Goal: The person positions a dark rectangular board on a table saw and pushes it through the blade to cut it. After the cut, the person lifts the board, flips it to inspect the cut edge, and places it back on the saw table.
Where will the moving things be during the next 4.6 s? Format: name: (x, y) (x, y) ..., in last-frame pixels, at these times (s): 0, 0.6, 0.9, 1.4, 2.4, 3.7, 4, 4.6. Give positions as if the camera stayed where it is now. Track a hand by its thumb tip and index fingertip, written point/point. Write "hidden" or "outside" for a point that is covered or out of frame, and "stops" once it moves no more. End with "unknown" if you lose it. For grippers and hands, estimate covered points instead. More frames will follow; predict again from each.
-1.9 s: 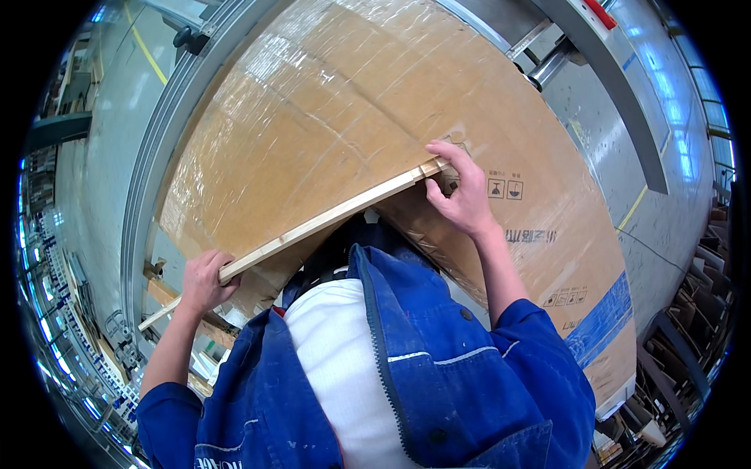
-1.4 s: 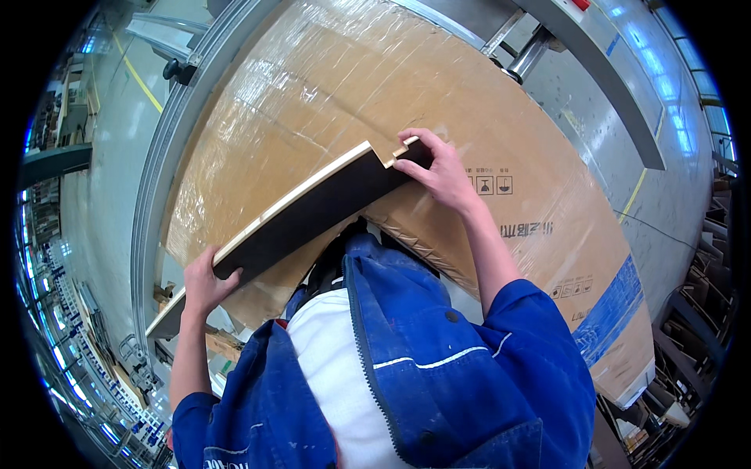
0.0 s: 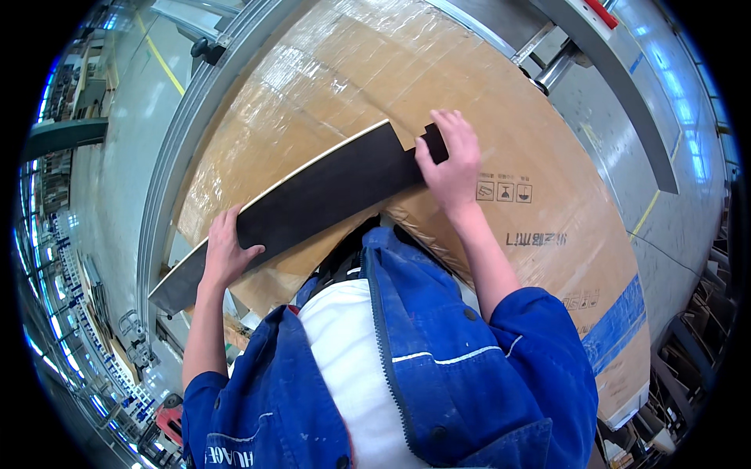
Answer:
right hand: (413, 143)/(430, 111) (322, 223)/(310, 183) (381, 146)/(398, 101) (402, 151)/(430, 107) (397, 147)/(406, 131) (440, 140)/(442, 119) (456, 130)/(458, 111) (427, 122)/(423, 117)

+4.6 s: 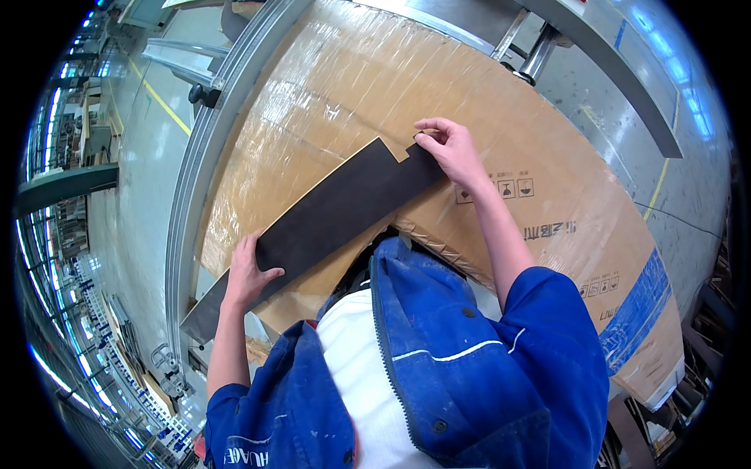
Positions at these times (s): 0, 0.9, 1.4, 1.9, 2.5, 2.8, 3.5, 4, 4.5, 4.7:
right hand: (420, 133)/(417, 130) (413, 131)/(407, 134) (412, 137)/(410, 134) (414, 124)/(411, 134) (424, 135)/(414, 138) (420, 130)/(409, 137) (415, 134)/(412, 142) (424, 115)/(414, 127) (398, 122)/(399, 118) (404, 109)/(409, 106)

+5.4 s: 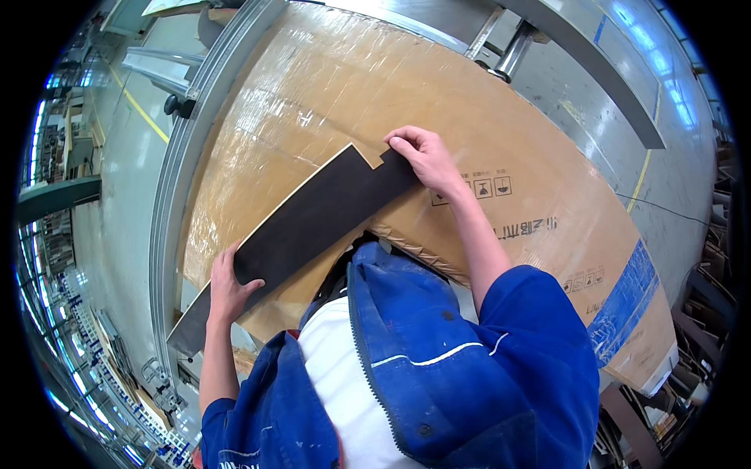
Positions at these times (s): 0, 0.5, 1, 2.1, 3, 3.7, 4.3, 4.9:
dark notched wooden board: (298, 226) (299, 226) (286, 246) (297, 233) (303, 226) stops
right hand: (392, 140)/(386, 139) (390, 132)/(387, 142) (406, 138)/(401, 139) (400, 119)/(398, 122) (386, 157)/(386, 132) (386, 144)/(386, 153) (395, 188)/(385, 168) (346, 240)/(329, 206)

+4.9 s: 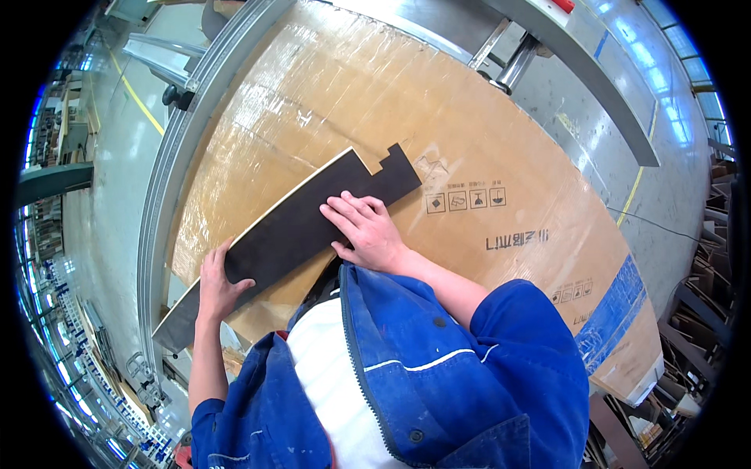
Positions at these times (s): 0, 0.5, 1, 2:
dark notched wooden board: (293, 226) (290, 227) (292, 226) (277, 245)
left hand: (248, 285)/(230, 239) (249, 286)/(231, 240) (251, 280)/(235, 234) (264, 297)/(241, 238)
right hand: (338, 243)/(324, 209) (338, 242)/(323, 212) (337, 240)/(326, 211) (368, 198)/(365, 167)

